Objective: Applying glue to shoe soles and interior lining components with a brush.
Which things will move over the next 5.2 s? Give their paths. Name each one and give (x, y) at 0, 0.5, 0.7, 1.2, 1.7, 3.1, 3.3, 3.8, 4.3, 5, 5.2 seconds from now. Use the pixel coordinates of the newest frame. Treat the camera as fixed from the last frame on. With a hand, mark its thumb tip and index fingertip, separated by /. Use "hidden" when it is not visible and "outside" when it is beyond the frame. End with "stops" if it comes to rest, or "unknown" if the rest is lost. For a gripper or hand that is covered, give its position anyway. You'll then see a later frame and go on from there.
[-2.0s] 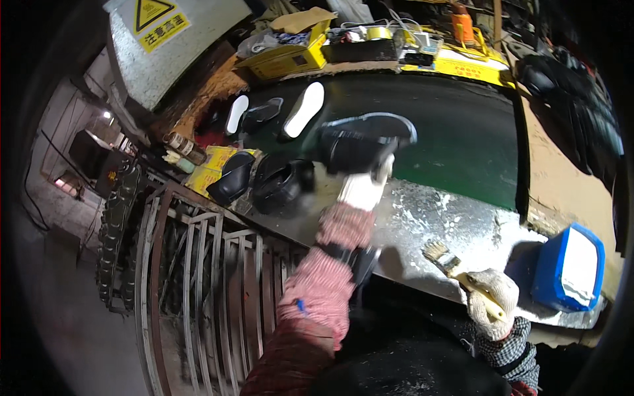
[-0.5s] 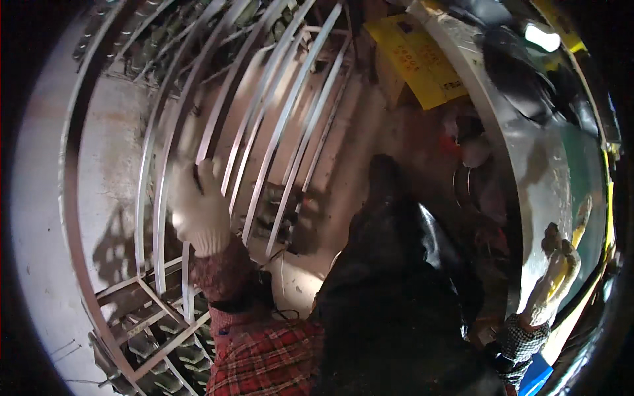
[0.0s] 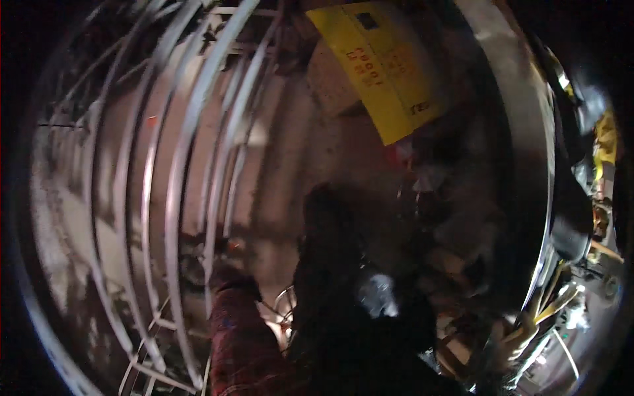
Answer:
wooden-handled glue brush: (555, 304) (548, 308) (538, 282) (511, 394) (491, 395) outside (472, 392) (500, 358) (506, 346) outside outside
green shoe last with white sole: hidden (231, 228) (297, 216) (518, 347) (480, 334) (480, 325) (476, 323) (482, 318) (584, 236) stops
black shoe upper: (570, 218) (570, 218) (570, 218) (570, 218) (570, 218) (570, 218) (570, 218) (570, 218) (570, 218) (524, 300) (511, 302)
left hand: (234, 220)/(236, 222) (230, 217)/(237, 216) (275, 225)/(290, 219) (490, 388)/(501, 339) (474, 331)/(455, 348) (482, 328)/(483, 341) (476, 322)/(476, 336) (478, 307)/(479, 326) (564, 187)/(580, 137) (517, 311)/(513, 311) (494, 324)/(501, 316)
right hand: (502, 325)/(523, 313) (494, 324)/(516, 311) (495, 309)/(516, 298) outside/(510, 392) outside outside outside/(479, 387) (486, 367)/(499, 367) (495, 361)/(503, 356) outside outside

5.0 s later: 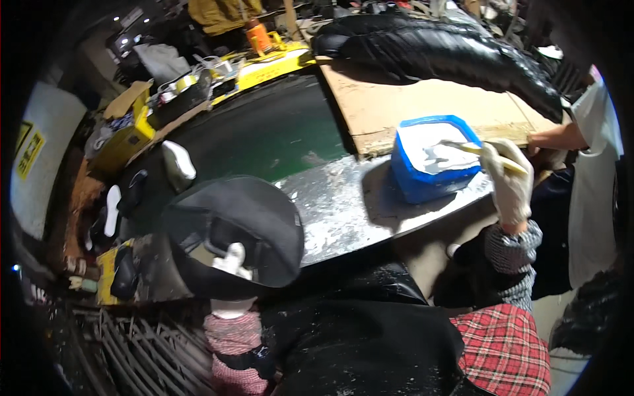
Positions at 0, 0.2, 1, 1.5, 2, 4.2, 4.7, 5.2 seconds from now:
wooden-handled glue brush: (477, 150) (468, 174) (238, 193) (272, 291) (298, 294) (194, 222) (216, 185) (187, 256)
black shoe upper: (234, 236) (244, 247) (254, 252) (225, 203) (213, 225) hidden hidden (151, 191)
green shoe last with white sole: hidden hidden hidden hidden hidden (301, 391) (295, 395) (210, 341)
left hand: (236, 251)/(240, 254) (256, 273)/(245, 270) (263, 257)/(262, 246) (205, 216)/(218, 203) (227, 251)/(214, 229) (306, 373)/(311, 380) (291, 379)/(299, 378) (226, 358)/(230, 340)
right hand: (481, 152)/(482, 151) (481, 176)/(479, 173) (257, 214)/(249, 199) (283, 276)/(278, 269) (320, 293)/(311, 274) (246, 258)/(228, 251) (272, 228)/(252, 213) (208, 280)/(198, 271)

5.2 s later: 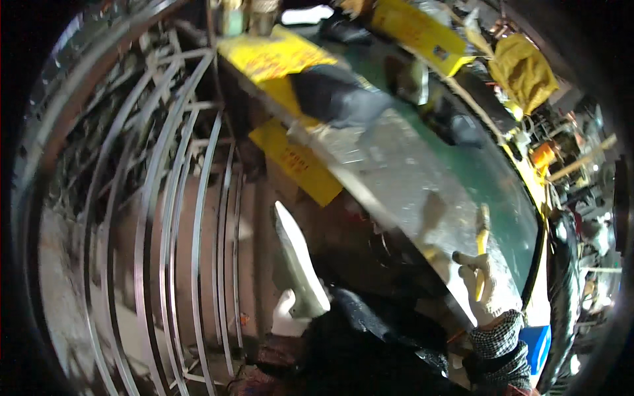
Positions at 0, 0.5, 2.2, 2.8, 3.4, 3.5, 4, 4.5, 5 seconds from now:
wooden-handled glue brush: (482, 243) (557, 343) (510, 342) (514, 299) (499, 304) (498, 303) (498, 323) (501, 336) (503, 269)
green shoe last with white sole: (299, 262) (463, 316) (456, 308) (432, 306) (464, 133) stops
black shoe upper: (339, 97) (339, 97) (339, 97) (339, 97) (339, 97) (339, 97) (508, 169) (480, 158) (480, 158)
left hand: (287, 294)/(306, 280) (454, 342)/(453, 325) (455, 318)/(472, 332) (427, 309)/(447, 332) (351, 118)/(366, 131) (318, 103)/(337, 113) (498, 175)/(507, 174) (480, 173)/(483, 189) (242, 326)/(249, 329)
right hand: (463, 274)/(470, 260) (556, 353)/(556, 348) (514, 347)/(507, 344) (518, 309)/(515, 301) (499, 328)/(506, 316) (499, 327)/(505, 315) (495, 345)/(503, 334) (497, 355)/(504, 344) (487, 301)/(485, 288)

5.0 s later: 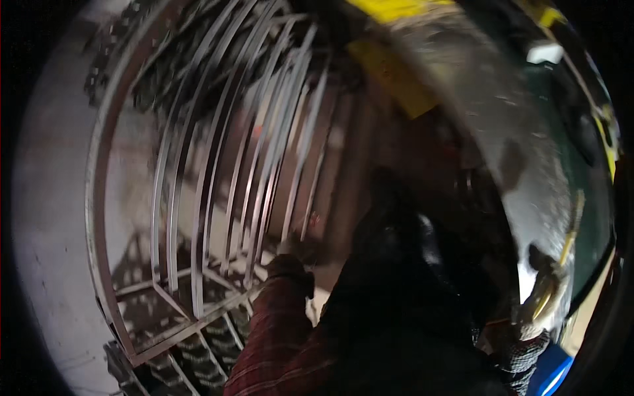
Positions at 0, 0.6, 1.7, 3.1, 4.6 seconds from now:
wooden-handled glue brush: (569, 243) (605, 217) (525, 168) (564, 303) (514, 348)
green shoe last with white sole: hidden (275, 248) (407, 128) (506, 290) (504, 289)
left hand: (302, 227)/(307, 233) (306, 239)/(303, 244) (358, 205)/(410, 183) (458, 252)/(471, 294) (458, 251)/(478, 284)
right hand: (541, 275)/(543, 259) (565, 272)/(580, 251) (486, 203)/(502, 186) (560, 316)/(559, 307) (515, 361)/(527, 354)

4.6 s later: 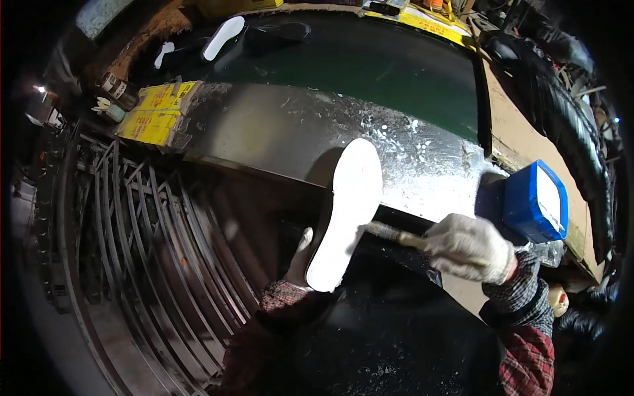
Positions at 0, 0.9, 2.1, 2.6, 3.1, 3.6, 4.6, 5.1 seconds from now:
wooden-handled glue brush: (409, 240) (322, 69) hidden hidden hidden hidden hidden hidden
green shoe last with white sole: (345, 215) (180, 56) stops
empty metal rack: (149, 262) (149, 262) (142, 312) outside outside hidden hidden hidden
left hand: (304, 226)/(345, 230) (231, 86)/(234, 88) (107, 335)/(124, 349) outside outside unknown
right hand: (436, 244)/(428, 230) (333, 78)/(330, 69) (98, 137)/(97, 131) (76, 256)/(73, 253) outside unknown

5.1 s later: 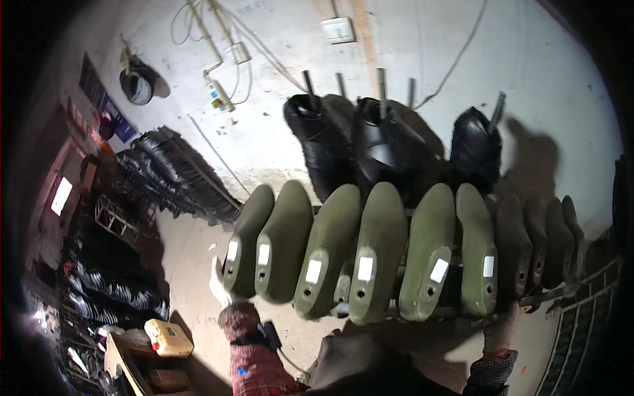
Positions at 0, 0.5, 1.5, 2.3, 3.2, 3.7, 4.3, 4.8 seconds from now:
wooden-handled glue brush: hidden hidden hidden hidden (208, 320) (176, 378) outside outside
metal rack loaded with green shoe lasts: (386, 272) (427, 311) (507, 364) (514, 353) outside stops
left hand: (216, 259)/(229, 253) (266, 294)/(284, 288) (463, 254)/(469, 256) (465, 246)/(473, 252) outside outside unknown
right hand: (505, 302)/(505, 292) (528, 346)/(536, 334) outside outside (205, 326)/(205, 322) (181, 369)/(180, 367) outside outside

